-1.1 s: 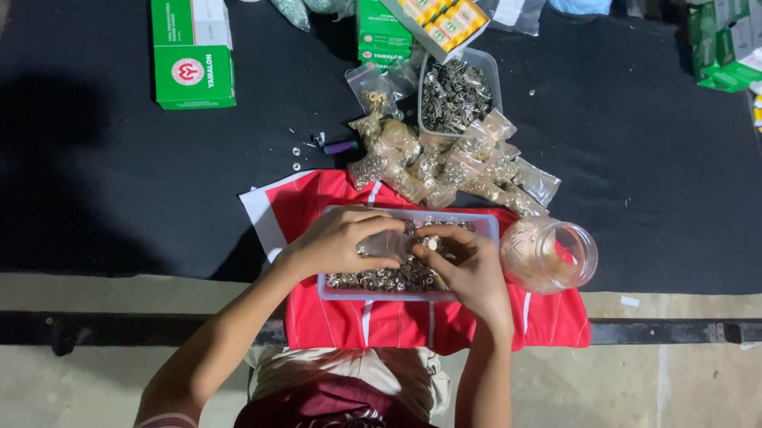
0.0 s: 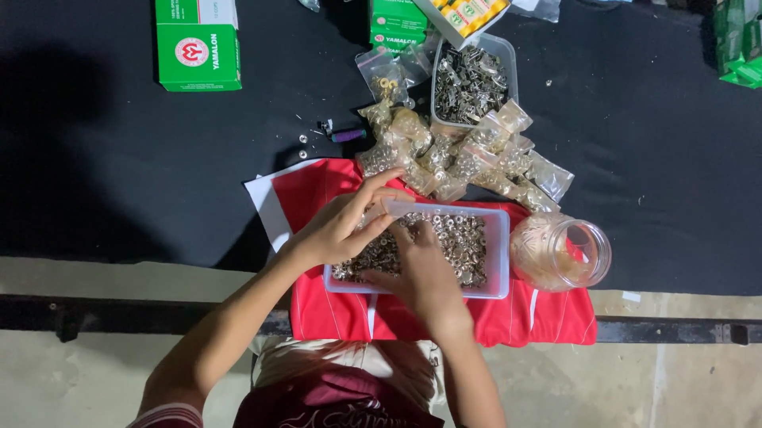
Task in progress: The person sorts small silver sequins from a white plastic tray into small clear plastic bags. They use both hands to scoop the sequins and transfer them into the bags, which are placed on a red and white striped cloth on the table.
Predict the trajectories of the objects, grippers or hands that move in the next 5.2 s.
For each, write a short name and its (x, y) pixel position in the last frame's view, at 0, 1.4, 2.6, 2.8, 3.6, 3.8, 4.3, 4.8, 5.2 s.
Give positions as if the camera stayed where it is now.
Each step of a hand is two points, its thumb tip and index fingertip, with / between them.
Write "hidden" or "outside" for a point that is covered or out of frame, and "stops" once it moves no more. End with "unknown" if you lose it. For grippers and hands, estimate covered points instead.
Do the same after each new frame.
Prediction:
handful of silver sequins: hidden (435, 242) (437, 262) (437, 263) (441, 248) (436, 257) (433, 258) (443, 241) (440, 244)
left hand: (393, 221)/(405, 174) (402, 241)/(417, 190) (398, 231)/(407, 184) (396, 232)/(405, 186) (391, 227)/(400, 185) (393, 230)/(401, 185) (392, 223)/(403, 180) (388, 224)/(398, 184) (393, 224)/(403, 180)
right hand: (364, 278)/(389, 228) (444, 222)/(423, 202) (437, 238)/(415, 221) (434, 241)/(414, 217) (444, 241)/(425, 207) (440, 238)/(420, 216) (441, 258)/(417, 210) (429, 241)/(430, 209) (455, 227)/(431, 206)

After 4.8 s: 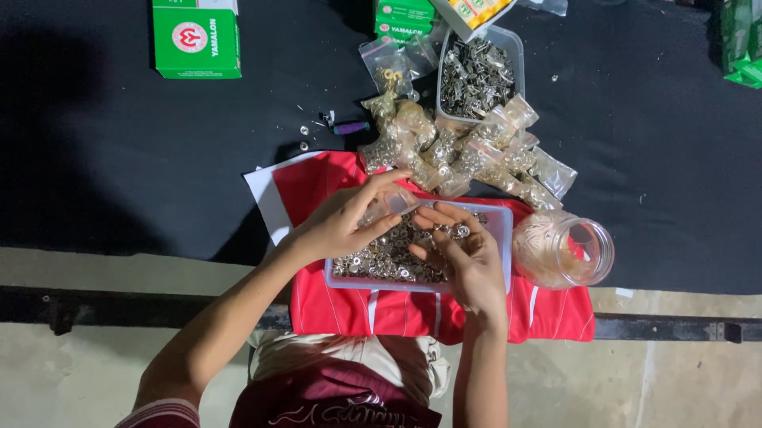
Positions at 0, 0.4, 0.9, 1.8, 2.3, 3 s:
small clear plastic bag: (389, 204) (388, 205) (389, 207) (397, 229) (393, 226) (387, 223)
handful of silver sequins: (449, 237) (445, 239) (438, 228) (443, 218) (431, 214) hidden
left hand: (394, 219)/(405, 178) (399, 219)/(410, 174) (400, 223)/(410, 178) (399, 249)/(411, 187) stops
right hand: (435, 237)/(436, 204) (462, 223)/(437, 200) (462, 222)/(452, 194) (465, 210)/(467, 180) (447, 213)/(448, 180) (447, 231)/(432, 216)

